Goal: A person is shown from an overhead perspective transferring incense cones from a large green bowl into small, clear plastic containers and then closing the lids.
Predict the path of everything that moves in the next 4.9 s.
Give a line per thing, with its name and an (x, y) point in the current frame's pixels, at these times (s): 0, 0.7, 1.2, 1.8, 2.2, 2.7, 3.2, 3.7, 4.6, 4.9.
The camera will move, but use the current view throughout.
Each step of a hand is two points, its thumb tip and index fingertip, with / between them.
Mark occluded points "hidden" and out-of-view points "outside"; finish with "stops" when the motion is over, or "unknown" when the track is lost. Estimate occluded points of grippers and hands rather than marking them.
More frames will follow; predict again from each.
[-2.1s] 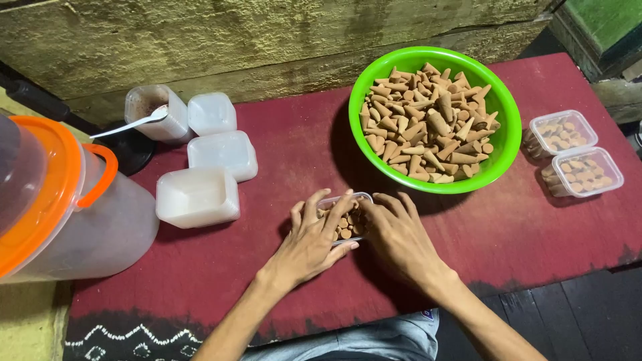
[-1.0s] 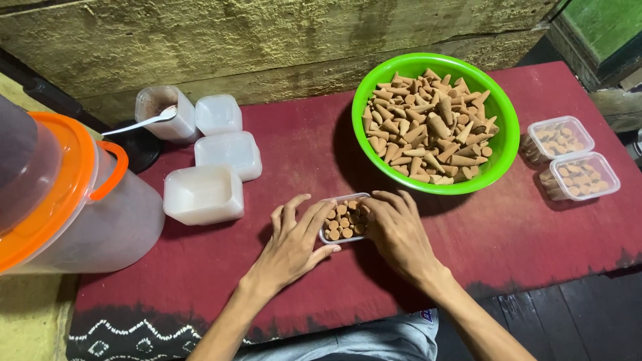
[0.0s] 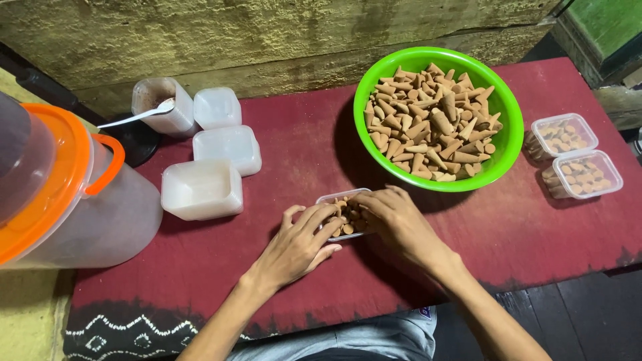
left hand: (338, 248)/(341, 222) (338, 252)/(336, 229) (345, 259)/(344, 231) (334, 256)/(331, 230) (350, 262)/(350, 230) (345, 264)/(342, 228) (342, 246)/(338, 200) (340, 252)/(340, 209) (342, 230)/(337, 215) (341, 234)/(337, 216)
right hand: (366, 215)/(357, 201) (364, 223)/(369, 226) (362, 223)/(362, 220) (356, 230)/(361, 220) (363, 223)/(364, 221) (368, 230)/(361, 213) (369, 214)/(352, 192) (364, 214)/(350, 203) (357, 226)/(358, 213) (356, 230)/(357, 210)

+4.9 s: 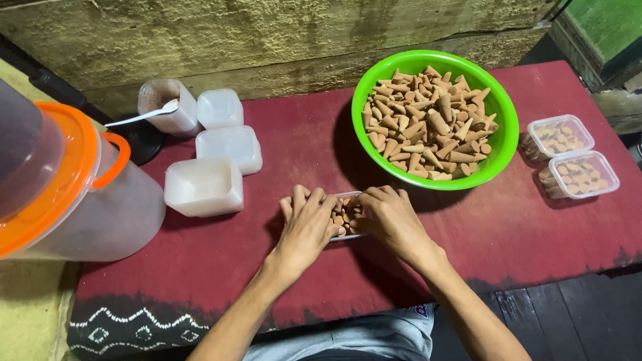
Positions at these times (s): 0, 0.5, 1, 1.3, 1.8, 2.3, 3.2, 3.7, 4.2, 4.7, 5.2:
clear rectangular plastic lid: (227, 148) (227, 148) (227, 148) (227, 148) (223, 146) (281, 173) (339, 211) (342, 214) (339, 217) stops
left hand: (339, 232)/(335, 214) (318, 231)/(327, 227) (266, 214)/(279, 202) (252, 223)/(255, 215) (235, 225)/(240, 220) (249, 196)/(223, 167) (310, 194)/(310, 189) (312, 199)/(312, 197) (324, 194)/(314, 205) (331, 197)/(318, 207) (317, 198)/(309, 216)
right hand: (354, 228)/(355, 209) (358, 222)/(352, 212) (329, 196)/(317, 180) (262, 166)/(258, 157) (248, 151)/(250, 147) (313, 148)/(308, 144) (351, 184)/(348, 183) (355, 188)/(353, 190) (347, 191)/(349, 197) (339, 198)/(351, 202) (354, 195)/(363, 211)

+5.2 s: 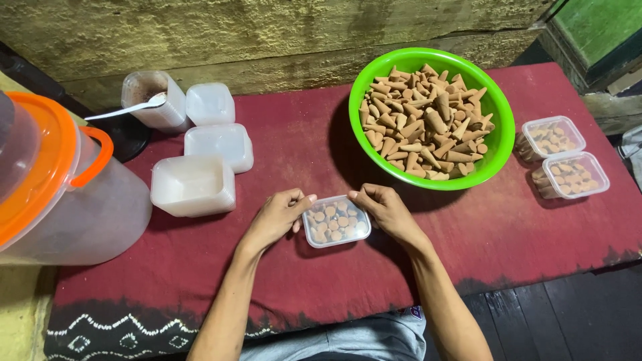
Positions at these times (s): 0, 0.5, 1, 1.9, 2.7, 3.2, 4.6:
clear plastic container of incense cones: (336, 222) (332, 210) (330, 204) stops
clear rectangular plastic lid: (336, 221) (332, 208) (331, 202) stops
left hand: (314, 199)/(306, 217) (303, 190)/(304, 208) (304, 197)/(303, 213) (307, 202)/(308, 173) (323, 223)/(308, 170) (326, 226)/(306, 174) (305, 203)/(306, 179)
right hand: (351, 195)/(361, 212) (354, 190)/(358, 206) (353, 194)/(356, 203) (350, 207)/(346, 169) (336, 226)/(341, 174) (343, 224)/(341, 172) (356, 208)/(347, 176)

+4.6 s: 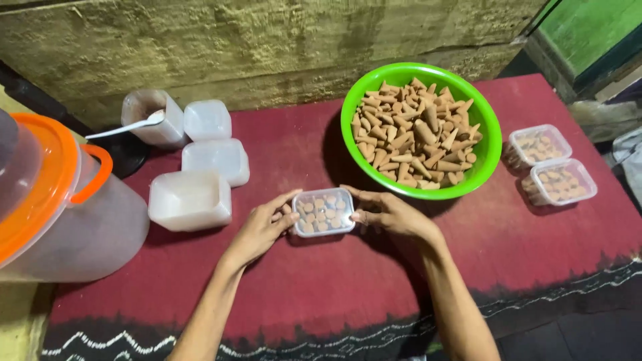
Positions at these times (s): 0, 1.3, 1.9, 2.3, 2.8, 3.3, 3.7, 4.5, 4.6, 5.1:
clear plastic container of incense cones: (323, 214) (324, 221) (325, 220) (326, 221) (328, 222) (327, 224) (327, 226) stops
clear rectangular plastic lid: (323, 212) (324, 219) (325, 218) (327, 219) (328, 220) (327, 221) (327, 224) stops
left hand: (300, 215)/(302, 191) (312, 194)/(302, 199) (329, 191)/(318, 204) (322, 190)/(318, 200) (310, 192)/(311, 195) (299, 204)/(302, 207) (299, 208)/(307, 206) (297, 224)/(305, 205) (297, 226)/(306, 205) (298, 230)/(306, 202)
right hand: (350, 219)/(342, 188) (316, 201)/(336, 209) (337, 193)/(339, 193) (334, 194)/(339, 213) (344, 197)/(351, 214) (346, 197)/(356, 221) (346, 198)/(355, 221) (347, 201)/(361, 228) (350, 205)/(365, 233) (358, 219)/(345, 207)

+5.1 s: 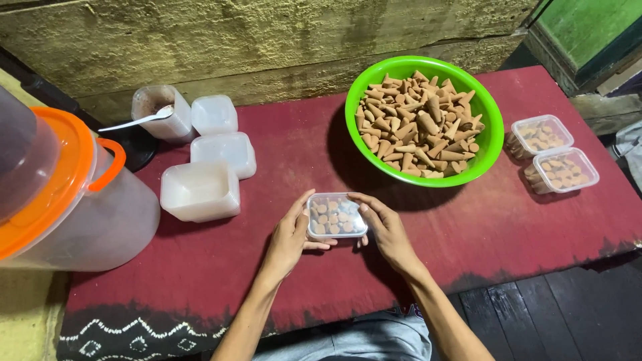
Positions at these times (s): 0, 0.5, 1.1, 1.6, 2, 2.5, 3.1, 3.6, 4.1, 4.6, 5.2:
left hand: (305, 217)/(313, 191) (315, 239)/(315, 192) (324, 242)/(313, 193) (322, 243)/(316, 193) (345, 239)/(318, 192) (338, 241)/(314, 193) (317, 230)/(318, 193) (311, 206)/(317, 197) (313, 196)/(318, 195) (324, 196)/(318, 198) (345, 193)/(328, 191)
right hand: (364, 207)/(351, 195) (363, 233)/(358, 191) (347, 233)/(352, 190) (336, 245)/(347, 190) (355, 239)/(352, 189) (357, 242)/(352, 192) (366, 224)/(354, 190) (360, 196)/(354, 198) (346, 196)/(357, 206) (345, 199)/(352, 204) (361, 194)/(365, 214)

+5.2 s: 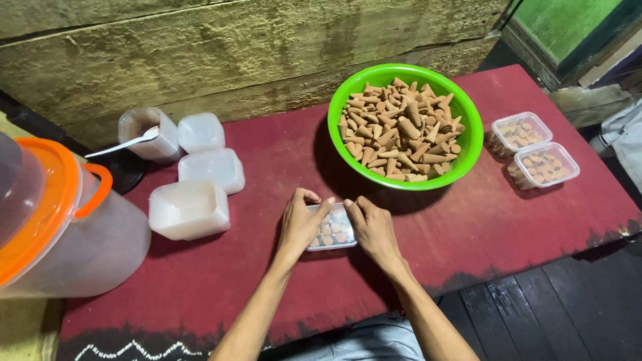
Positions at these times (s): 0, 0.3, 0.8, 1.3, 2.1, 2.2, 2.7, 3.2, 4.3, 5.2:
left hand: (332, 202)/(316, 201) (315, 205)/(308, 198) (302, 212)/(312, 204) (302, 233)/(302, 206) (319, 258)/(312, 212) (319, 259)/(313, 211) (328, 264)/(315, 212) (345, 254)/(315, 210) (312, 233)/(315, 212) (321, 214)/(313, 219)
right hand: (349, 202)/(354, 222) (349, 203)/(356, 223) (348, 202)/(356, 223) (348, 201)/(358, 223) (357, 229)/(344, 202) (358, 238)/(347, 203) (337, 263)/(347, 205) (352, 255)/(347, 206) (355, 223)/(347, 205) (331, 216)/(349, 216)

